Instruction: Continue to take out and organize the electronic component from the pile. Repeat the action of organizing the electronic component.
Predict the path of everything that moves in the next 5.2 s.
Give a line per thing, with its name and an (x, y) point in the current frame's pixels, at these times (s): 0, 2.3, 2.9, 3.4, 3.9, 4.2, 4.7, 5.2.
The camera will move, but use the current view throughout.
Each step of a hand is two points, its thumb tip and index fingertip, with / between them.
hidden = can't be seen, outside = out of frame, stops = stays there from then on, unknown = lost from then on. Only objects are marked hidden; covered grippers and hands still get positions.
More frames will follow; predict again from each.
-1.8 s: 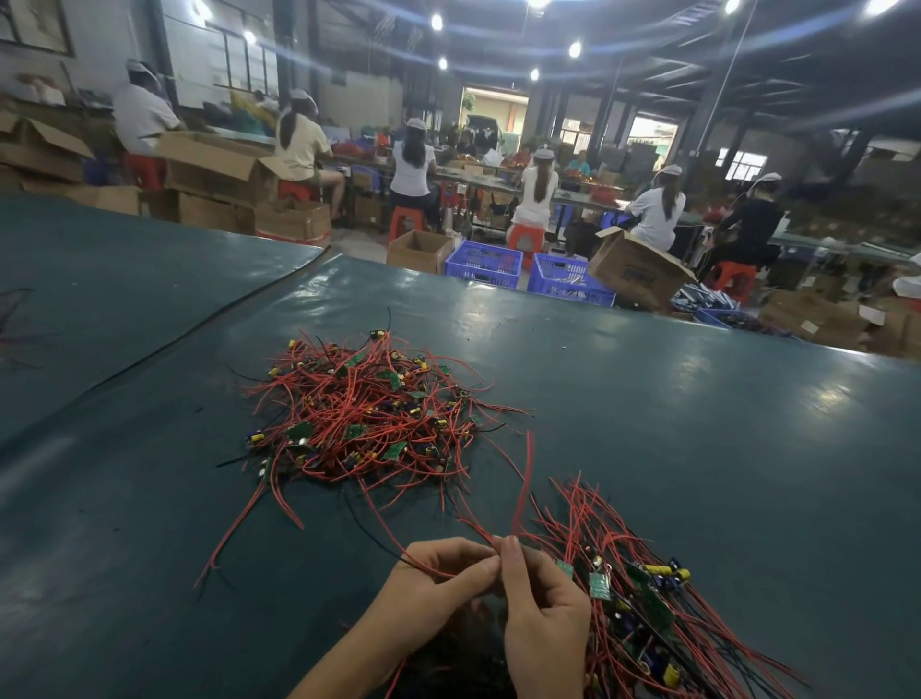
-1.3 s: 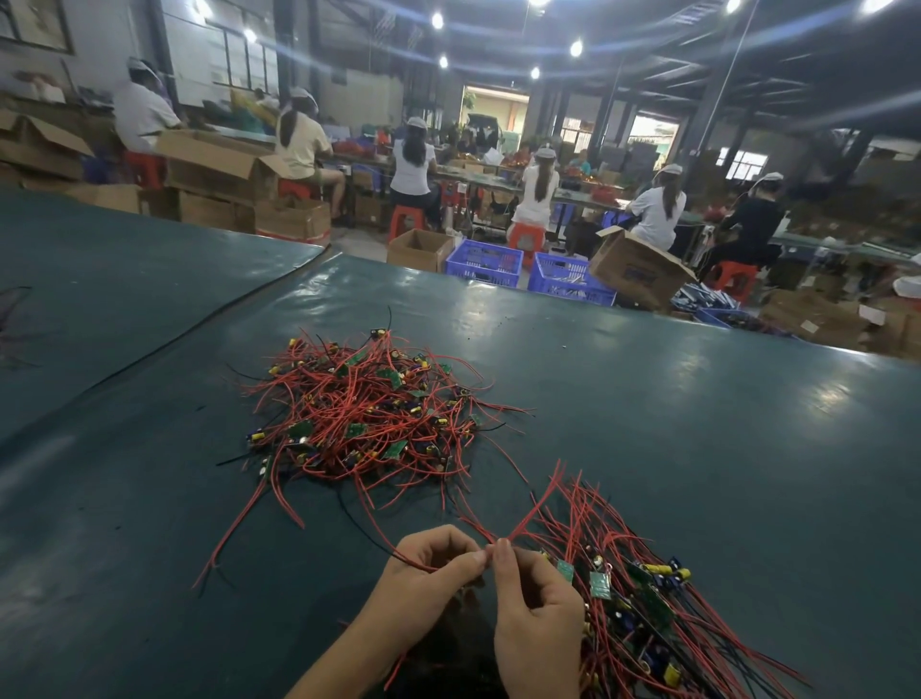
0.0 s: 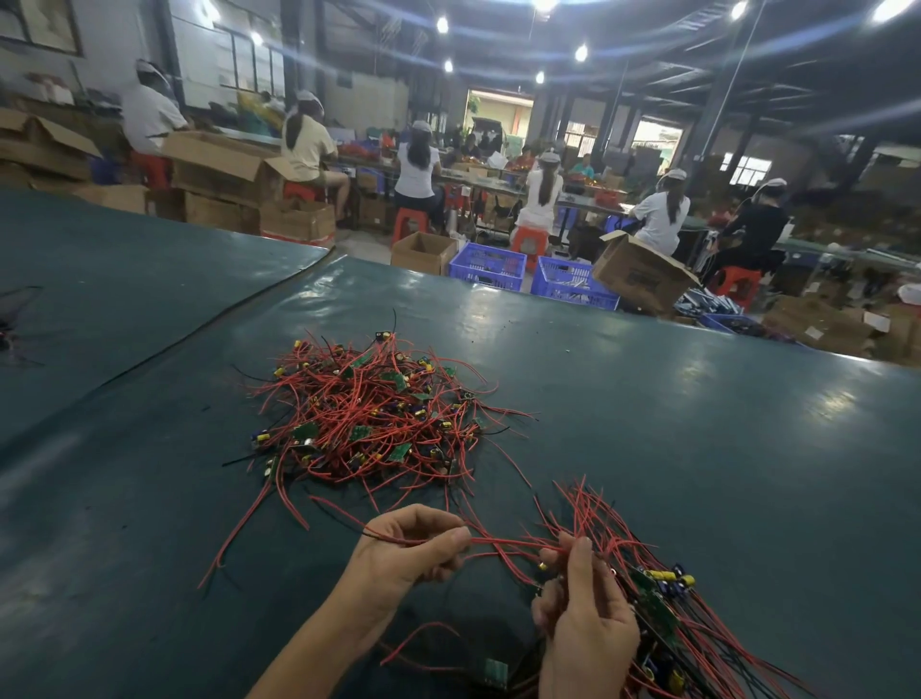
small green circuit board with red and black wires: (458, 543) hidden (463, 527) (496, 552) (491, 555) (492, 558) (496, 557) (474, 547)

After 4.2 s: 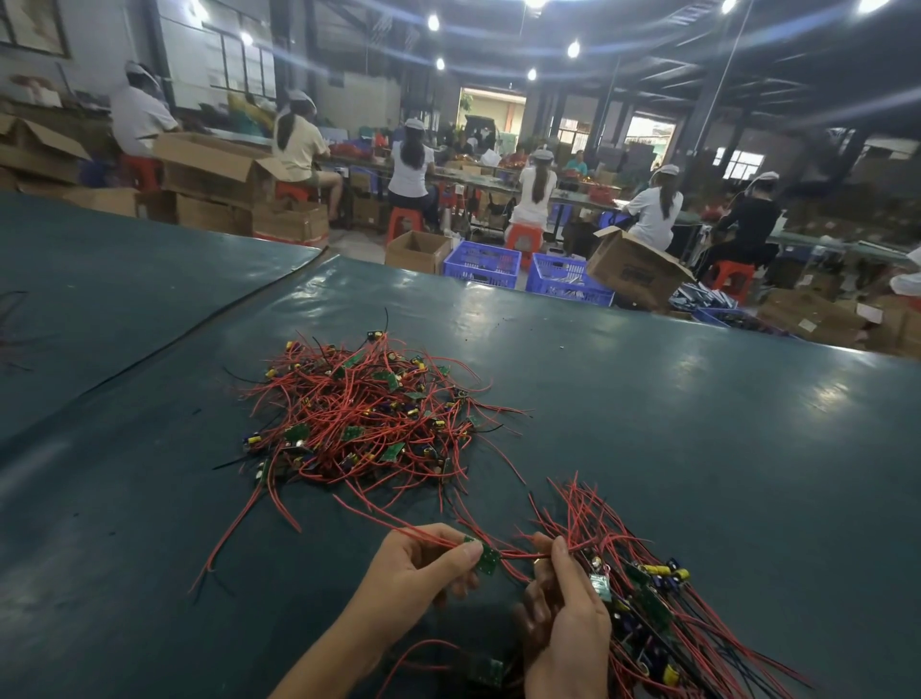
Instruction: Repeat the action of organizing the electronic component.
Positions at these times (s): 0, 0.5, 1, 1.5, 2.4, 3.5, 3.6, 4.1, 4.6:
small green circuit board with red and black wires: (485, 556) (489, 556) (467, 546) (481, 553) (472, 551) (475, 550) (474, 547) (472, 540) (468, 538)
left hand: (482, 548)/(483, 565) (494, 553)/(496, 546) (482, 555)/(496, 552) (481, 542)/(503, 548) (465, 524)/(499, 542) (461, 534)/(492, 540) (463, 532)/(493, 540) (465, 538)/(487, 534) (466, 534)/(480, 530)
right hand: (550, 537)/(524, 539) (543, 538)/(519, 541) (515, 540)/(501, 540) (524, 538)/(502, 540) (510, 541)/(489, 560) (495, 546)/(488, 539) (483, 553)/(480, 547) (499, 548)/(481, 556) (534, 537)/(514, 539)

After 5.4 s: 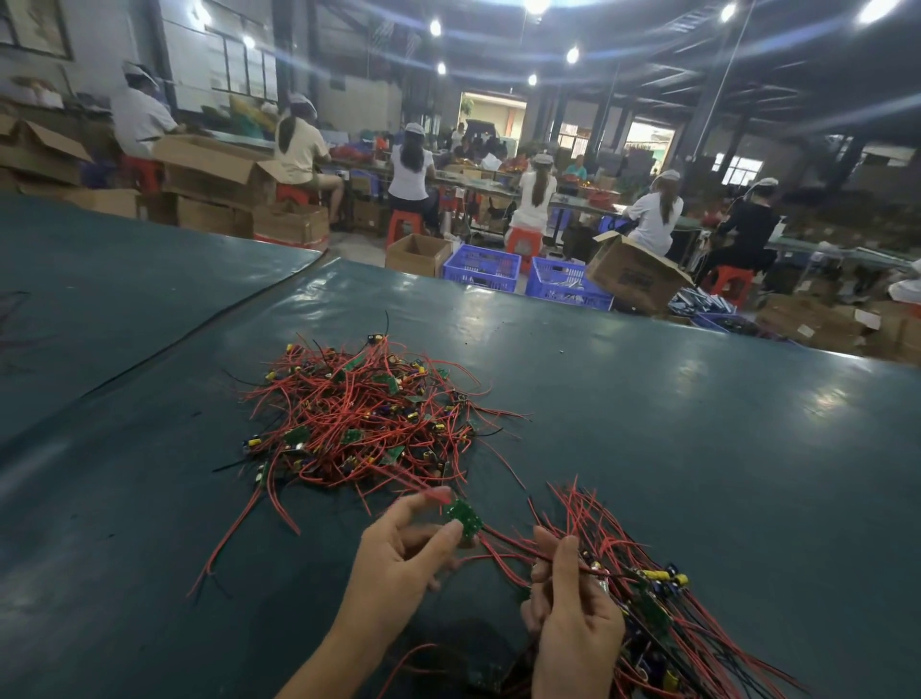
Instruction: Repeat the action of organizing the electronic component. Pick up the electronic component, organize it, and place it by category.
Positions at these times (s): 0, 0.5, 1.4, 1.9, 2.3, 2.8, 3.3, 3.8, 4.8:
small green circuit board with red and black wires: (462, 522) (453, 528) (485, 545) (466, 521) (485, 539) (480, 537) (485, 541) (494, 550) (590, 540)
left hand: (456, 527)/(450, 504) (473, 546)/(471, 508) (495, 554)/(496, 539) (458, 526)/(467, 529) (477, 542)/(485, 537) (471, 539)/(478, 540) (474, 540)/(480, 538) (454, 527)/(463, 521) (388, 515)/(375, 479)
right hand: (564, 543)/(530, 533) (450, 583)/(460, 537) (510, 539)/(485, 554) (571, 541)/(541, 535) (514, 542)/(495, 545) (514, 543)/(492, 555) (514, 542)/(495, 550) (514, 539)/(483, 568) (566, 552)/(587, 540)

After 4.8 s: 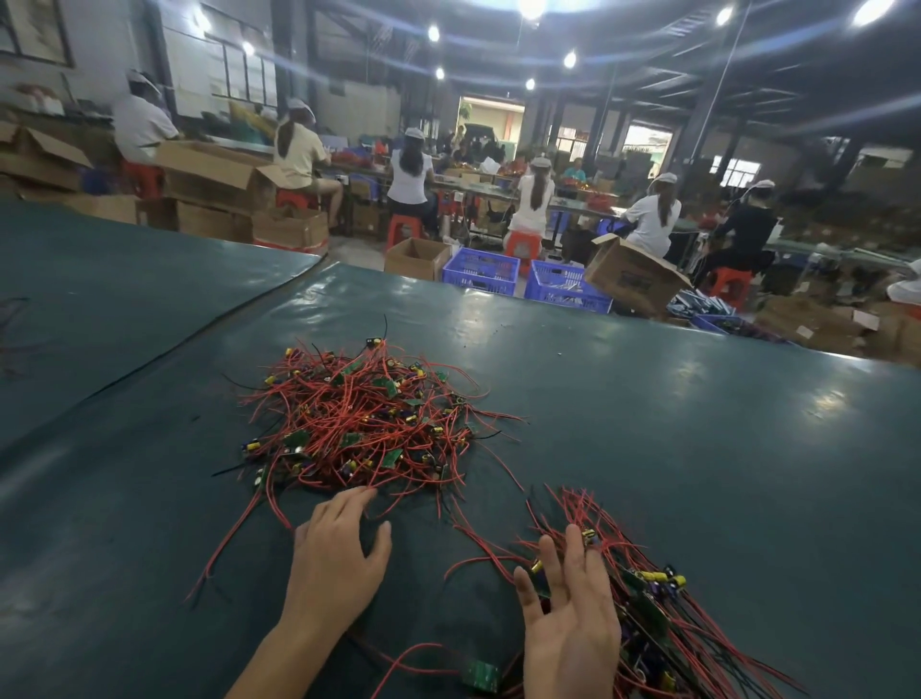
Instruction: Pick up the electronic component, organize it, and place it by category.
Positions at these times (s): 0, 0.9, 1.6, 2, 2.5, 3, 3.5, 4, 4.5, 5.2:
small green circuit board with red and black wires: (587, 542) (610, 556) stops
small green circuit board with red and black wires: hidden (459, 577) (465, 583) (470, 606) (456, 570) (450, 569) (462, 567) (472, 562) (464, 566) (460, 570)
left hand: (386, 518)/(373, 482) (452, 571)/(470, 560) (473, 582)/(483, 532) (491, 604)/(511, 579) (448, 537)/(455, 530) (447, 536)/(452, 530) (453, 541)/(454, 532) (460, 533)/(465, 573) (459, 538)/(467, 545) (456, 542)/(465, 548)
right hand: (563, 553)/(585, 542) (458, 597)/(452, 549) (513, 550)/(478, 533) (534, 547)/(494, 527) (520, 545)/(476, 533) (440, 607)/(441, 559) (469, 561)/(450, 567) (486, 551)/(460, 551) (478, 552)/(452, 549) (480, 555)/(450, 559)

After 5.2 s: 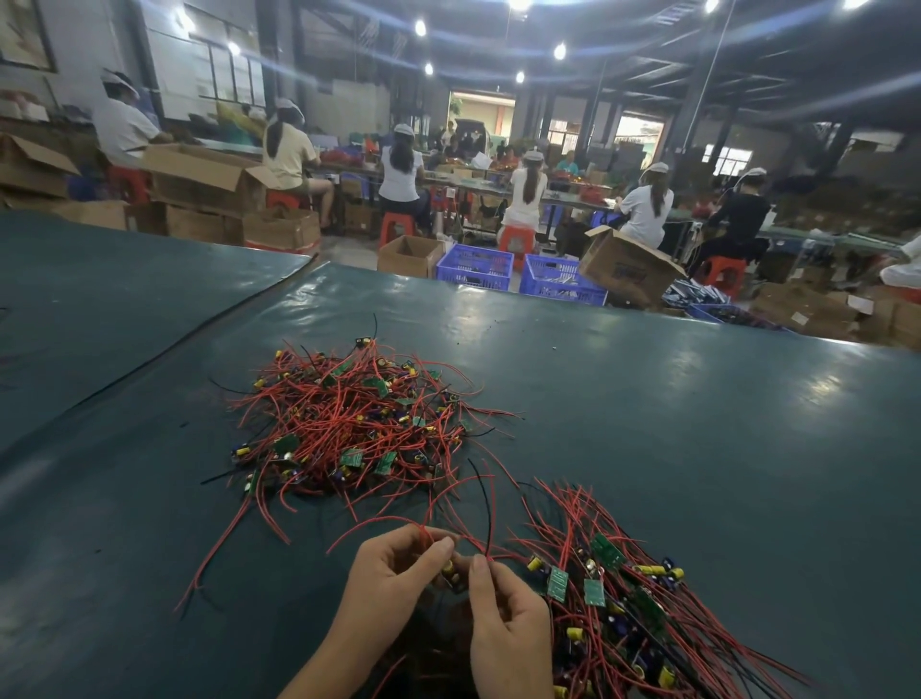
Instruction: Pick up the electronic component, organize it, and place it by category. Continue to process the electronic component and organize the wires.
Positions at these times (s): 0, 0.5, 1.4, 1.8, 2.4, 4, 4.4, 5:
small green circuit board with red and black wires: (453, 571) (433, 535) (425, 520) (432, 546) (474, 576) (458, 543) (430, 525) (466, 561)
left hand: (449, 542)/(458, 548) (411, 514)/(426, 514) (420, 519)/(427, 518) (441, 537)/(463, 550) (482, 588)/(495, 565) (465, 536)/(471, 561) (428, 521)/(448, 549) (469, 539)/(460, 594)
right hand: (473, 555)/(442, 560) (537, 542)/(514, 542) (551, 538)/(526, 538) (534, 544)/(482, 545) (499, 552)/(474, 546) (557, 538)/(542, 534) (507, 545)/(498, 545) (472, 564)/(458, 596)

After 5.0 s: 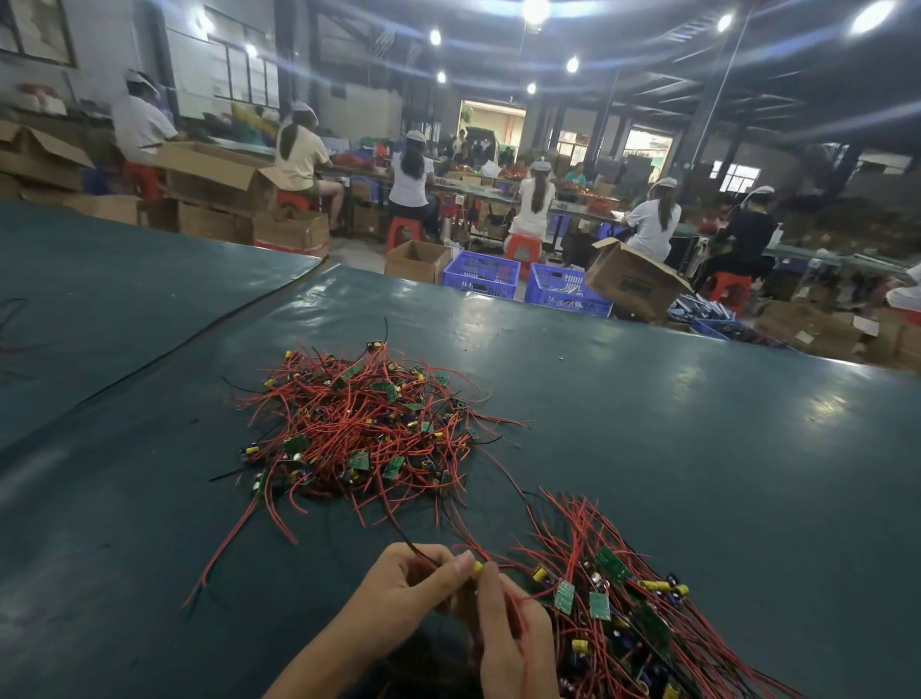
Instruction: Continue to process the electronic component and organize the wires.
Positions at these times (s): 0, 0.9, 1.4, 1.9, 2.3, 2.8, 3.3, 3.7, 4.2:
small green circuit board with red and black wires: hidden hidden hidden (455, 570) (452, 577) (446, 565) (467, 564) (474, 572) (478, 567)
left hand: (479, 548)/(469, 602) (411, 540)/(391, 494) (419, 535)/(429, 517) (477, 579)/(447, 616) (443, 591)/(475, 531) (465, 567)/(475, 546) (468, 545)/(481, 556) (467, 548)/(480, 540) (476, 551)/(484, 543)
right hand: (478, 573)/(463, 604) (592, 560)/(522, 562) (556, 550)/(502, 561) (448, 599)/(441, 564) (486, 566)/(469, 548) (464, 580)/(459, 555) (455, 576)/(438, 568) (455, 576)/(450, 580) (455, 573)/(457, 567)

